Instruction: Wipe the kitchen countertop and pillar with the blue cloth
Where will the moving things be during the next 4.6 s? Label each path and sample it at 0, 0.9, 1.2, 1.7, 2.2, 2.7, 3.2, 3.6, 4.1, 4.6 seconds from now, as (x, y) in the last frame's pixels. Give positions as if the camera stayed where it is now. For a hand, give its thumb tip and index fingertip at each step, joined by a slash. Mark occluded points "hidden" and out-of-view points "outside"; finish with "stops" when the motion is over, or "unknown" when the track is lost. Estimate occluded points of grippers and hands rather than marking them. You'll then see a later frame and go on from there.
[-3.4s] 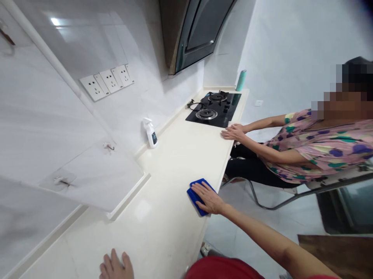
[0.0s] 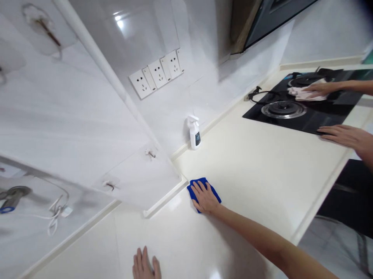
blue cloth: (203, 194) (160, 246) (160, 247) (156, 243) (139, 227) (136, 216) (134, 207) (142, 240) outside (137, 231)
left hand: (152, 259)/(144, 248) (149, 262)/(144, 250) (151, 268)/(147, 252) (164, 248)/(159, 234) (145, 225)/(141, 216) (142, 211)/(141, 201) (139, 201)/(137, 194) (149, 235)/(146, 222) outside/(166, 261) (143, 225)/(141, 214)
right hand: (193, 200)/(191, 186) (149, 255)/(143, 242) (211, 248)/(199, 238) (230, 254)/(216, 242) (231, 256)/(215, 243) (227, 260)/(213, 241) stops

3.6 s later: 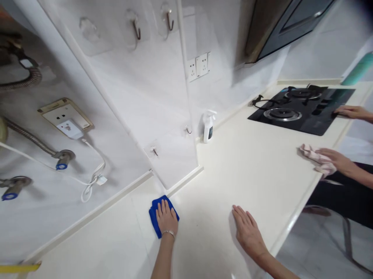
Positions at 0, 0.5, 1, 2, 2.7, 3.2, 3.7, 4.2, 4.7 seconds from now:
blue cloth: (163, 215) (185, 248) (157, 209) (155, 206) (203, 227) (211, 215) (212, 182) (204, 198) (195, 198)
left hand: (170, 211)/(166, 201) (192, 250)/(189, 232) (163, 203)/(160, 194) (161, 199)/(156, 193) (179, 230)/(169, 220) (159, 238)/(149, 234) stops
right hand: (242, 229)/(232, 211) (241, 229)/(232, 211) (244, 229)/(233, 211) (243, 227)/(232, 208) (222, 228)/(210, 213) (210, 222)/(201, 208) (204, 183)/(204, 173) (209, 203)/(196, 197) (190, 211)/(185, 195)

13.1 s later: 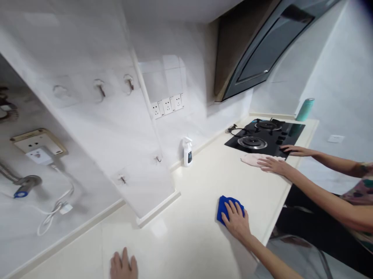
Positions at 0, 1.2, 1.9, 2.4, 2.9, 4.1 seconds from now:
blue cloth: (230, 212) (155, 235) (155, 236) (124, 271) (125, 231) (123, 252)
left hand: (130, 257)/(124, 250) (125, 265)/(120, 258) (169, 234)/(163, 221) (137, 258)/(132, 244) (135, 224)/(135, 214) (135, 243)/(136, 231)
right hand: (223, 213)/(225, 203) (173, 234)/(169, 224) (212, 261)/(202, 246) (212, 264)/(203, 249) (212, 264)/(202, 247) (211, 259)/(200, 244)

